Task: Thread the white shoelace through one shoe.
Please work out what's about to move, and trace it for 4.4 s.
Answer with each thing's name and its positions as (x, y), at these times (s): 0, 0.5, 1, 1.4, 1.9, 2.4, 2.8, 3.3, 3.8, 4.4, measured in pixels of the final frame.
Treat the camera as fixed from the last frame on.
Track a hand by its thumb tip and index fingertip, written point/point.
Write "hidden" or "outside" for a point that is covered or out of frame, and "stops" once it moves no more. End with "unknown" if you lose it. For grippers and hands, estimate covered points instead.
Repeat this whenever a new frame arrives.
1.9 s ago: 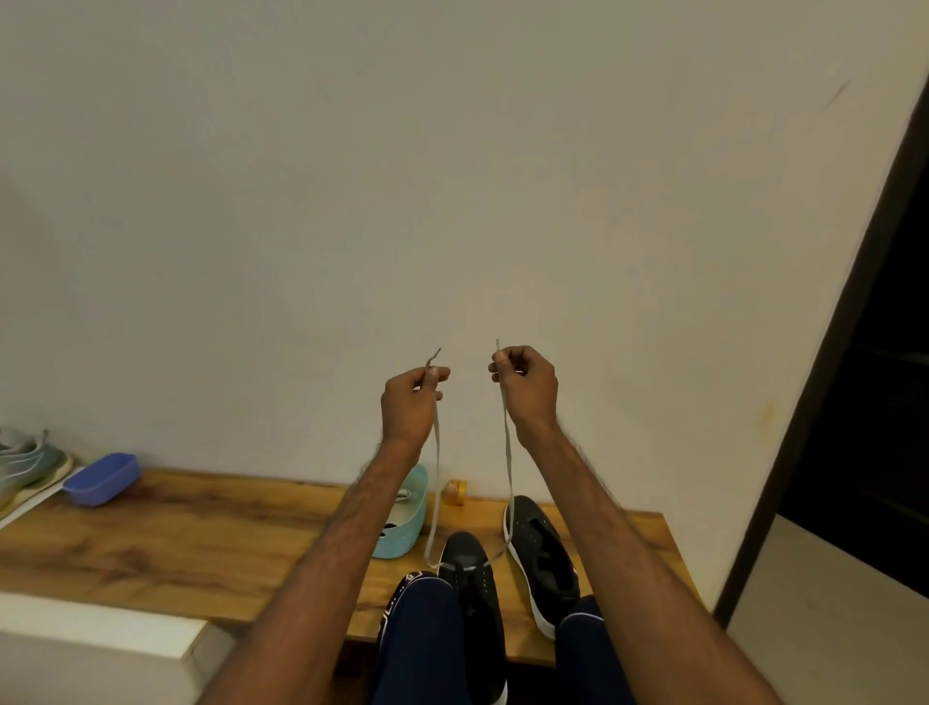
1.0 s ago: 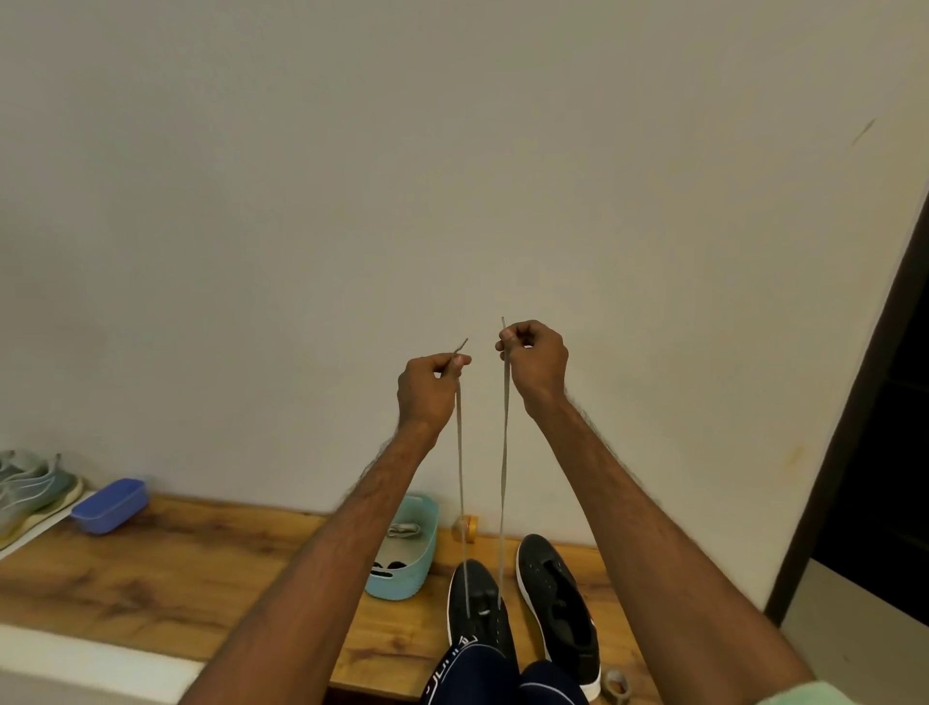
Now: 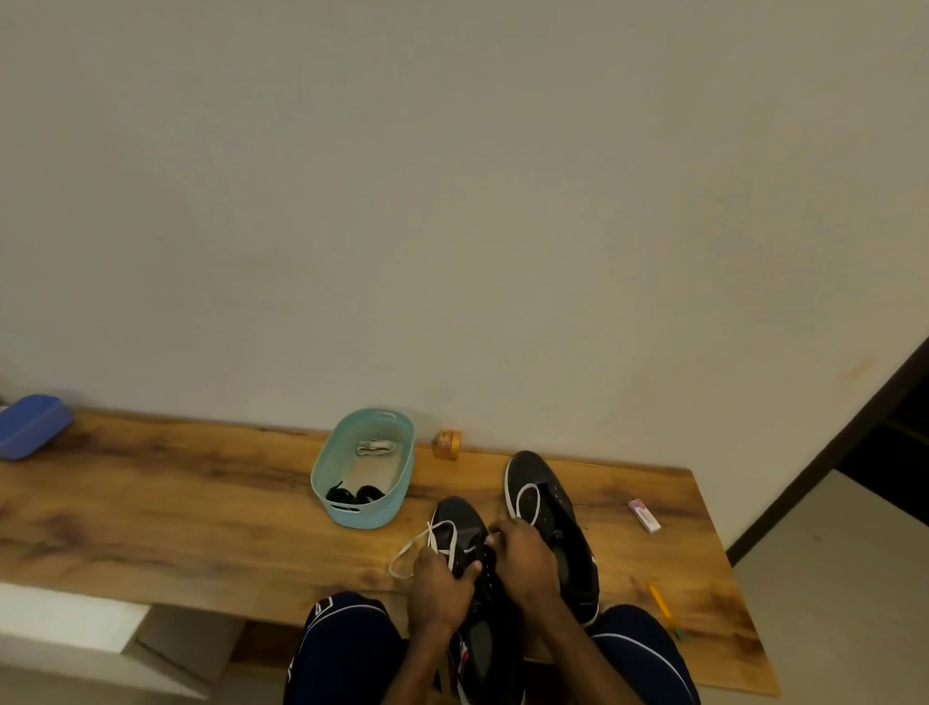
white shoelace: (454, 544) (453, 548) (465, 556) (447, 520) (449, 536) (442, 545) (460, 619) (463, 554) (470, 543) (450, 541)
black sneaker with white sole: (480, 599) (476, 609) (465, 619) (465, 619) (465, 619) (465, 619) (465, 619) (465, 619) (471, 599) (445, 595)
left hand: (478, 563)/(446, 554) (466, 568)/(444, 557) (421, 462)/(442, 483) (424, 266)/(438, 261) (444, 277)/(438, 265) (434, 271)/(435, 262) (354, 294)/(355, 301) (413, 512)/(416, 520) (465, 547)/(441, 544) (421, 551)/(419, 540)
right hand: (493, 536)/(489, 540) (504, 547)/(501, 552) (498, 478)/(498, 458) (461, 258)/(458, 256) (474, 256)/(470, 255) (464, 262)/(461, 260) (543, 280)/(540, 283) (519, 526)/(513, 532) (501, 571)/(501, 577) (491, 548)/(488, 555)

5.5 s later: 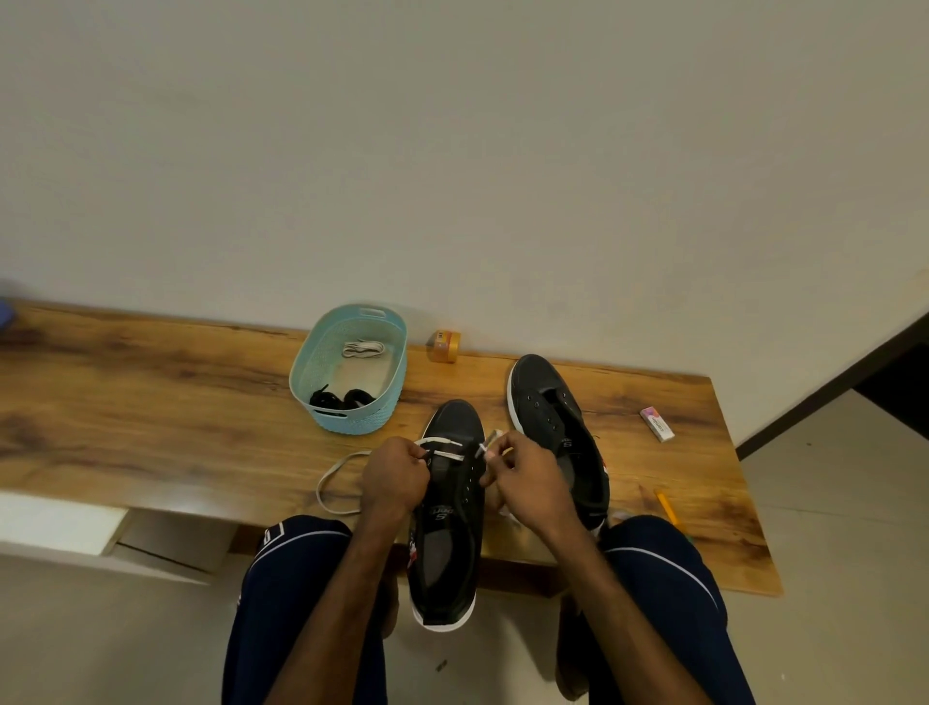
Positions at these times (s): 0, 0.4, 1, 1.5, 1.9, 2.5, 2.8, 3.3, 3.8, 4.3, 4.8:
white shoelace: (449, 451) (443, 445) (435, 442) (427, 452) (425, 450) (399, 454) (422, 461) (420, 462) (440, 459) (451, 458) (461, 456)
left hand: (418, 459)/(421, 454) (417, 465)/(430, 463) (422, 460)/(431, 461) (375, 429)/(386, 422) (433, 466)/(424, 477) (271, 384)/(285, 419) (407, 462)/(391, 485) (402, 484)/(391, 483) (436, 414)/(447, 396) (446, 429)/(449, 428) (451, 440)/(452, 440)
right hand: (490, 447)/(487, 454) (462, 442)/(459, 441) (448, 457)/(441, 459) (447, 468)/(456, 454) (446, 470)/(454, 456) (452, 470)/(480, 424) (461, 449)/(471, 430) (459, 440)/(450, 411) (455, 416)/(454, 409) (456, 511)/(474, 455) (454, 501)/(466, 476)

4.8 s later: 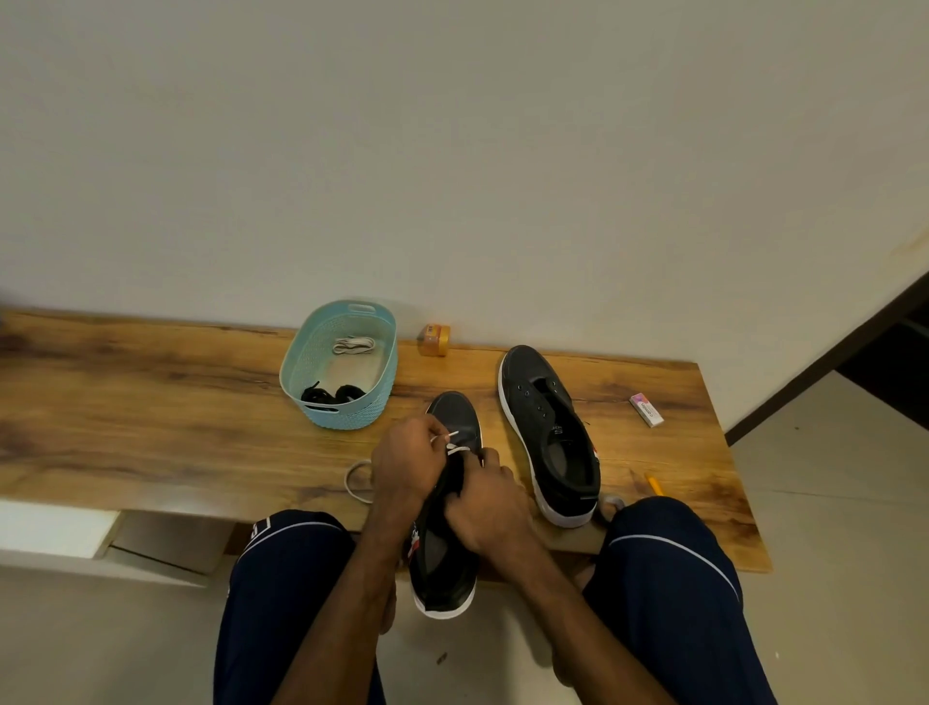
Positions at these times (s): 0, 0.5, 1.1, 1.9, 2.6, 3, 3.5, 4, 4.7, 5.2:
left hand: (443, 430)/(444, 430) (432, 442)/(424, 440) (422, 443)/(414, 437) (436, 447)/(431, 447) (452, 441)/(453, 444) (460, 441)/(458, 440) (460, 446)/(461, 441) (464, 477)/(401, 452) (460, 487)/(398, 466) (451, 484)/(424, 466)
right hand: (447, 490)/(458, 466) (449, 479)/(471, 453) (454, 484)/(473, 452) (445, 503)/(463, 460) (494, 473)/(470, 455) (497, 476)/(474, 456) (482, 454)/(469, 457) (596, 359)/(590, 358) (512, 519)/(508, 520) (474, 470)/(484, 471)

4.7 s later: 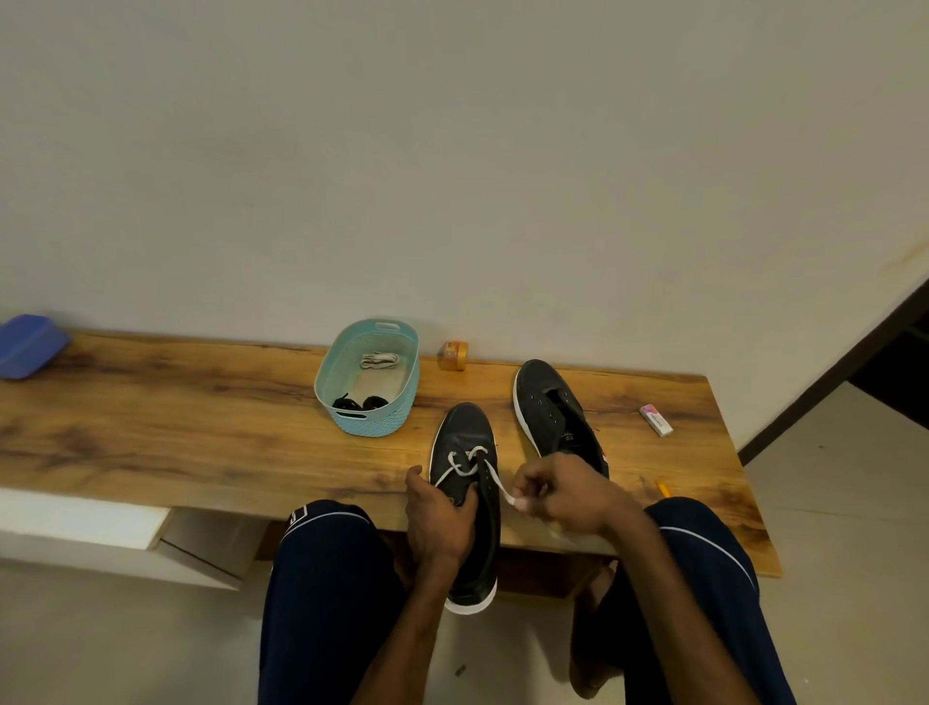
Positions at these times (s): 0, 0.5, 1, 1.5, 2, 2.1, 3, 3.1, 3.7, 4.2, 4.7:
white shoelace: (476, 461) (468, 455) (475, 458) (473, 452) (471, 453) (448, 463) (465, 450) (467, 467) (469, 454) stops
left hand: (477, 488)/(420, 468) (469, 483)/(444, 468) (449, 471)/(445, 467) (440, 480)/(431, 475) (434, 443)/(434, 445) (428, 421)/(441, 422) (423, 440)/(416, 420) (453, 450)/(464, 437) (468, 471)/(474, 460) (457, 449)/(462, 449) (485, 464)/(483, 456)
right hand: (525, 513)/(520, 513) (490, 471)/(499, 473) (516, 488)/(519, 493) (518, 450)/(516, 426) (499, 454)/(492, 440) (465, 468)/(457, 454) (493, 464)/(484, 442) (482, 472)/(482, 455) (485, 472)/(480, 460) (467, 494)/(484, 468) (508, 478)/(497, 468)

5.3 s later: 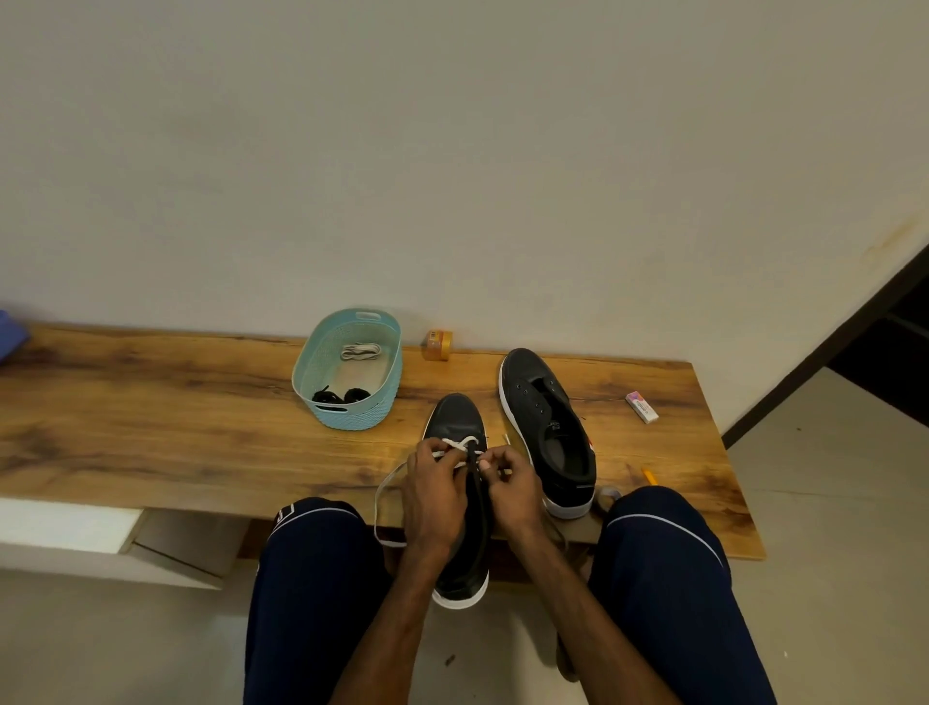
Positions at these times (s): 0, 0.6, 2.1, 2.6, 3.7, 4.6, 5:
white shoelace: (460, 448) (446, 442) (440, 446) (440, 443) (437, 445) (449, 449) (471, 457)
black sneaker with white sole: (463, 501) (445, 491) stops
left hand: (464, 468)/(460, 446) (427, 486)/(377, 451) (429, 476)/(408, 443) (423, 465)/(422, 438) (421, 466)/(414, 441) (421, 456)/(408, 439) (459, 450)/(457, 448)
right hand: (485, 464)/(479, 463) (475, 473)/(476, 472) (459, 461)/(464, 439) (454, 444)/(457, 463) (459, 448)/(460, 468) (482, 446)/(475, 425) (484, 442)/(491, 436)

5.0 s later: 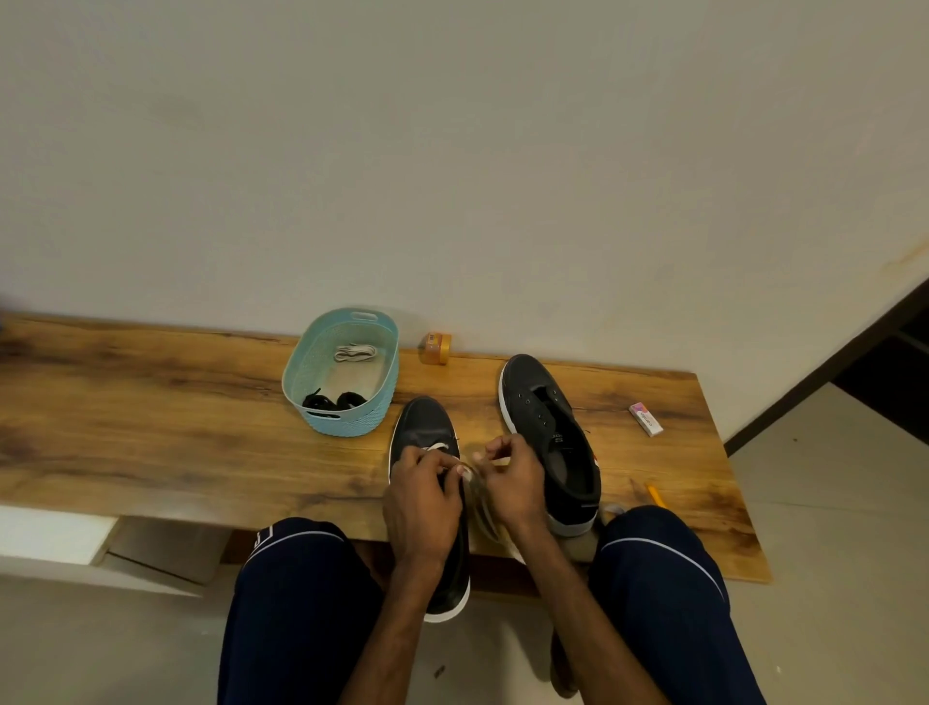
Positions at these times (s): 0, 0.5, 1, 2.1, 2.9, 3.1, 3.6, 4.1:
white shoelace: (470, 471) (448, 462) (450, 463) (501, 456) (429, 455) (422, 457) (433, 452) (437, 463)
left hand: (458, 464)/(456, 462) (454, 479)/(450, 470) (459, 492)/(459, 482) (500, 483)/(505, 468) (403, 475)/(409, 465) (400, 476)/(408, 465) (415, 466)/(417, 469) (313, 441)/(332, 441)
right hand: (484, 455)/(492, 449) (489, 481)/(497, 458) (484, 451)/(482, 435) (553, 356)/(546, 344) (435, 459)/(432, 460) (428, 463)/(427, 464) (431, 461)/(431, 471) (414, 496)/(462, 440)

